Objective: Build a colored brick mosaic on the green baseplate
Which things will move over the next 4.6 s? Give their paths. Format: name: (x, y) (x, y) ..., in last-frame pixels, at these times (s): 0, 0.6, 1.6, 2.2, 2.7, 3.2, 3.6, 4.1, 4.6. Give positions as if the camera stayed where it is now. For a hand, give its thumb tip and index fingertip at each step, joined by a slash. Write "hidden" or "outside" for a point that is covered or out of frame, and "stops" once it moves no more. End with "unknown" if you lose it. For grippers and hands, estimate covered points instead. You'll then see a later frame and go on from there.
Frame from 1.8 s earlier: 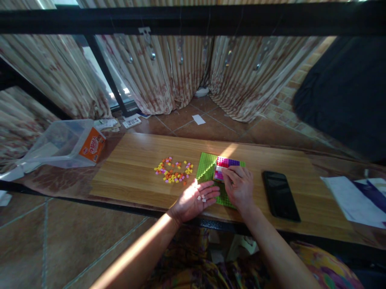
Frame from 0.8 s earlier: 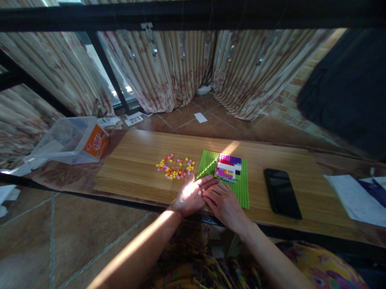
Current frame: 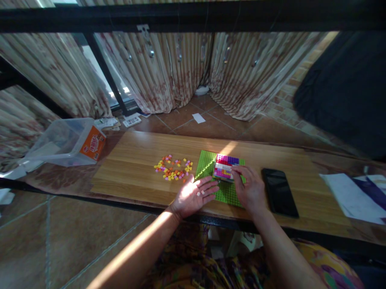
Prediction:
small white brick: (203, 193) (203, 192) (203, 192) (203, 192) (229, 170) (226, 168) (226, 168) (227, 168) hidden
small white brick: (232, 169) (225, 167) (222, 171) hidden hidden hidden hidden hidden hidden
right hand: (233, 173)/(230, 172) (226, 167)/(225, 167) (223, 177)/(219, 175) (207, 191)/(204, 190) (229, 170)/(225, 168) (228, 170)/(223, 169) (229, 167)/(227, 168) (228, 169)/(226, 170) (198, 197)/(196, 195)

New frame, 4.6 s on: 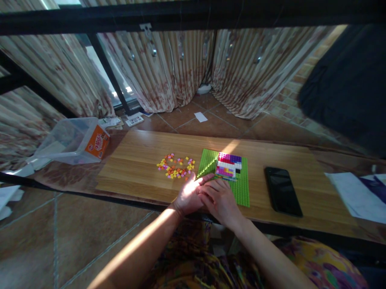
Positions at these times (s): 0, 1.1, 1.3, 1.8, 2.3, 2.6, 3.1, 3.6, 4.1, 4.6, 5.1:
left hand: (196, 175)/(212, 175) (196, 174)/(214, 176) (196, 174)/(214, 176) (197, 174)/(214, 177) (197, 174)/(214, 177) (197, 174)/(214, 177) (194, 179)/(211, 181) (164, 183)/(165, 177) (167, 179)/(170, 179) (165, 178)/(167, 179) (165, 179)/(164, 180)
right hand: (200, 195)/(198, 193) (233, 169)/(228, 168) (232, 168)/(229, 167) (236, 167)/(235, 163) (234, 165)/(233, 162) (234, 165)/(232, 162) (236, 168)/(235, 163) (187, 182)/(188, 180) (189, 174)/(187, 172) (186, 172)/(185, 174) (186, 169)/(183, 171)

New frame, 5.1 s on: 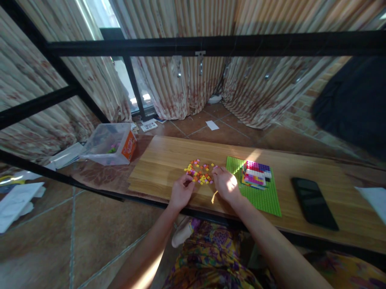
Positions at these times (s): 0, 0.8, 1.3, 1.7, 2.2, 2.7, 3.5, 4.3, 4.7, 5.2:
bunch of small orange bricks: (202, 173) (213, 197) (220, 195) (215, 182) (220, 183) (226, 183) (214, 179) (194, 184) (185, 186) (191, 188)
left hand: (195, 182)/(194, 183) (214, 195)/(210, 194) (202, 185)/(202, 184) (201, 177)/(206, 174) (206, 175)/(208, 177) (206, 173)/(209, 174) (207, 166)/(208, 167) (200, 172)/(204, 168) (188, 175)/(192, 175) (193, 176)/(199, 177)
right hand: (214, 174)/(211, 175) (211, 192)/(210, 197) (219, 185)/(218, 185) (212, 179)/(209, 182) (210, 179)/(209, 181) (223, 171)/(222, 174) (212, 168)/(212, 170) (198, 171)/(193, 175) (221, 167)/(219, 168) (216, 168)/(215, 169)

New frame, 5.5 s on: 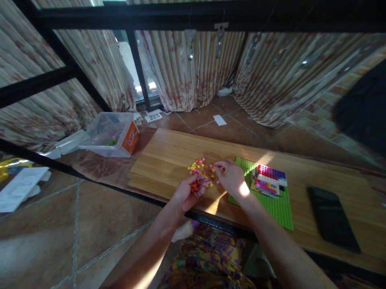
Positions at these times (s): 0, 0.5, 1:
right hand: (214, 168)/(212, 168) (210, 176)/(206, 170) (213, 178)/(210, 176)

